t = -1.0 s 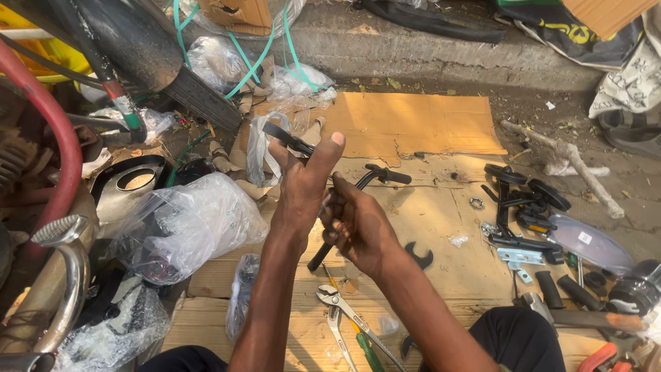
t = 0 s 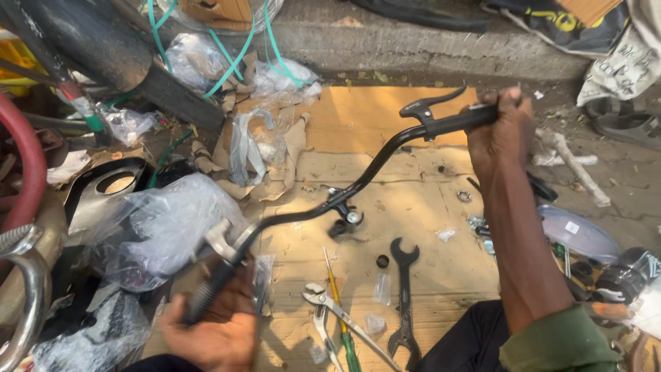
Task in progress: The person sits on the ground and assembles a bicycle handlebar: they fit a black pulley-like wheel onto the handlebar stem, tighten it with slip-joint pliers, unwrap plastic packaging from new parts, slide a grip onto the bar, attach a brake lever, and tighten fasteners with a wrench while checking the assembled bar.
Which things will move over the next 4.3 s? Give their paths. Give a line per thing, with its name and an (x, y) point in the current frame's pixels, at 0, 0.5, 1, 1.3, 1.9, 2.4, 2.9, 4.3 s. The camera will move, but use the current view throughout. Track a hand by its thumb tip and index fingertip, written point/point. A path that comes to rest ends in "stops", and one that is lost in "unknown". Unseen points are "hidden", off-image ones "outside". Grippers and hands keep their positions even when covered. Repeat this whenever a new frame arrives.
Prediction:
black bicycle handlebar with brake levers: (336, 202) (353, 214) (365, 229) (355, 232) (357, 231) (354, 233) stops
small metal Allen key: hidden hidden hidden (407, 187) (388, 159) (389, 161) (391, 181) (397, 185)
left hand: (174, 296)/(214, 256) (364, 210)/(354, 203) (389, 140)/(393, 153) (353, 140)/(360, 154) (359, 140)/(366, 153) (364, 142)/(371, 157) (370, 142)/(377, 154) (375, 149)/(382, 155)
right hand: (512, 90)/(507, 97) (482, 79)/(471, 92) (469, 70)/(461, 76) (415, 166)/(414, 159) (390, 166)/(392, 158) (394, 168)/(396, 158) (406, 162)/(389, 176) (406, 162)/(391, 185)

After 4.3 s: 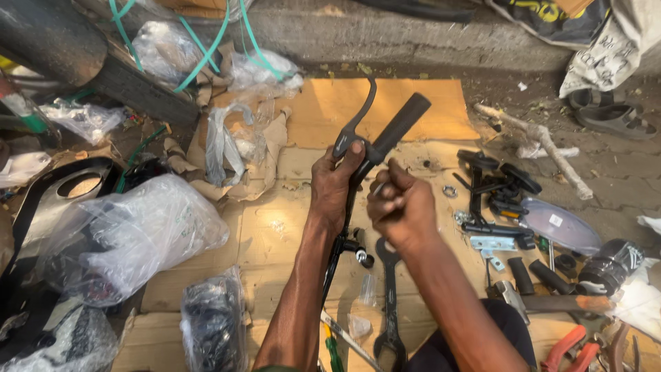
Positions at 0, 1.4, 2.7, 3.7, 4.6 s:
black bicycle handlebar with brake levers: (340, 240) (341, 242) (325, 234) (294, 193) (324, 190)
small black ring cap: (368, 261) (368, 261) (371, 261) (428, 175) (373, 200)
small metal Allen key: (380, 184) (392, 164) hidden (418, 293) hidden
left hand: (356, 147)/(364, 153) (360, 145)/(371, 156) (332, 192)/(333, 207) (281, 124)/(291, 162) (334, 119)/(336, 154)
right hand: (389, 160)/(374, 184) (394, 160)/(401, 148) (370, 271)/(370, 250) (444, 172)/(429, 152) (392, 206)/(384, 186)

